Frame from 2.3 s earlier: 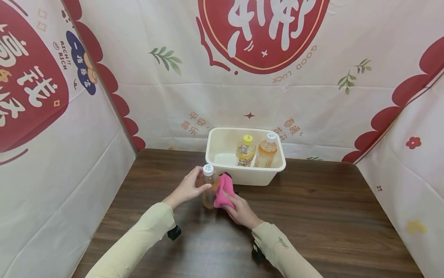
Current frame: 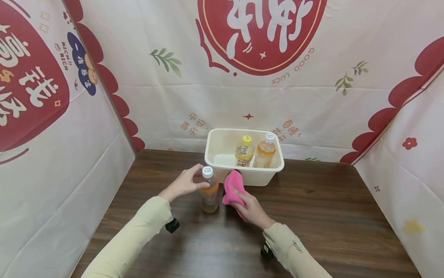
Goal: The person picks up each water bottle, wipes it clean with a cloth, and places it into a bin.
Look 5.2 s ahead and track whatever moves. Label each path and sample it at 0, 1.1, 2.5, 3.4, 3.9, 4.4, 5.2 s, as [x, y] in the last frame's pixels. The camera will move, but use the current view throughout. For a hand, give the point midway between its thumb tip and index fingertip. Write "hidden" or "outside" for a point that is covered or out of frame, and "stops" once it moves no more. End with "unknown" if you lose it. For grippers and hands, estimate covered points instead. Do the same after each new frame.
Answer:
pink cleaning cloth: [234, 188] [222, 188] [221, 182] [222, 177] [216, 172] [222, 202] [221, 174]
right hand: [238, 195] [226, 197] [224, 191] [225, 186] [221, 182] [226, 211] [224, 181]

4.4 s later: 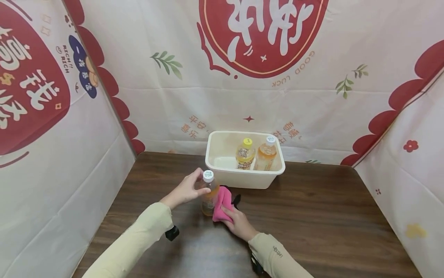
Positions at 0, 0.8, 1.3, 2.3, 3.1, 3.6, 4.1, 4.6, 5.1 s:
pink cleaning cloth: [223, 205] [222, 176] [224, 198] [234, 196] [214, 177] [217, 204] [218, 202] [215, 172] [217, 182]
right hand: [227, 214] [225, 184] [227, 205] [237, 202] [219, 186] [220, 210] [221, 208] [218, 181] [220, 190]

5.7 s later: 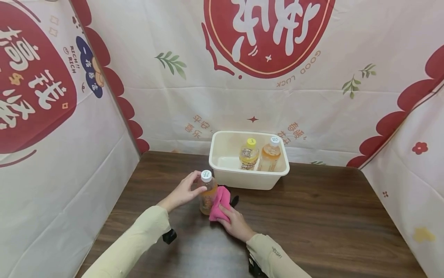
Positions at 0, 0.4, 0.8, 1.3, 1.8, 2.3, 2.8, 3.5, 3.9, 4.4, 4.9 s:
pink cleaning cloth: [221, 205] [222, 184] [217, 178] [222, 202] [223, 199] [217, 167] [223, 188] [226, 206] [233, 183] [219, 175] [223, 190]
right hand: [224, 212] [225, 192] [221, 188] [224, 208] [226, 205] [221, 178] [224, 198] [230, 211] [238, 191] [222, 182] [225, 199]

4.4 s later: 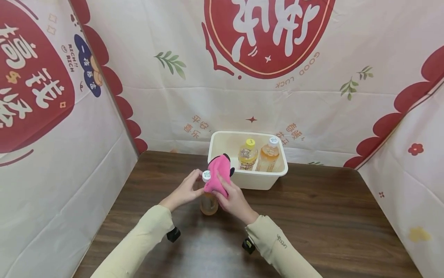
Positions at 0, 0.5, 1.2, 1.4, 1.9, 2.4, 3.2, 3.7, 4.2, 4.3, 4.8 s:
pink cleaning cloth: [219, 175] [222, 191] [223, 198] [222, 179] [221, 184] [222, 202] [217, 173] [223, 200] [223, 201] [224, 197] [220, 176]
right hand: [221, 183] [224, 200] [226, 202] [226, 189] [224, 190] [225, 209] [221, 182] [225, 207] [226, 207] [227, 202] [223, 184]

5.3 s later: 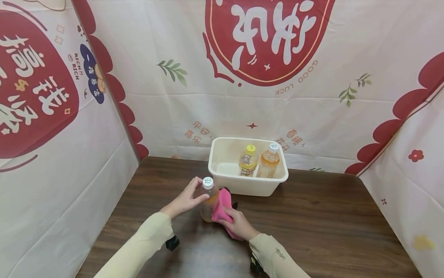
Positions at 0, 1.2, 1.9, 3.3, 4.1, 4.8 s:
pink cleaning cloth: [223, 207] [319, 204] [309, 218] [312, 221] [312, 226] [312, 226]
right hand: [225, 214] [319, 209] [306, 222] [314, 221] [305, 183] [288, 180]

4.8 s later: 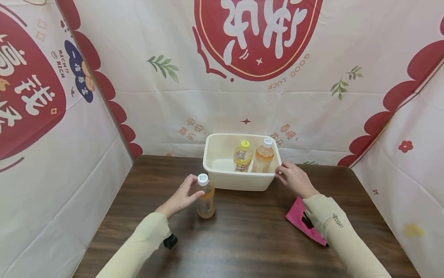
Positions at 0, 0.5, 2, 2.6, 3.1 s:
white-capped bottle of amber drink: [205, 197] [205, 198] [214, 137] [220, 154] [220, 160]
left hand: [210, 187] [210, 187] [219, 125] [228, 144] [228, 152]

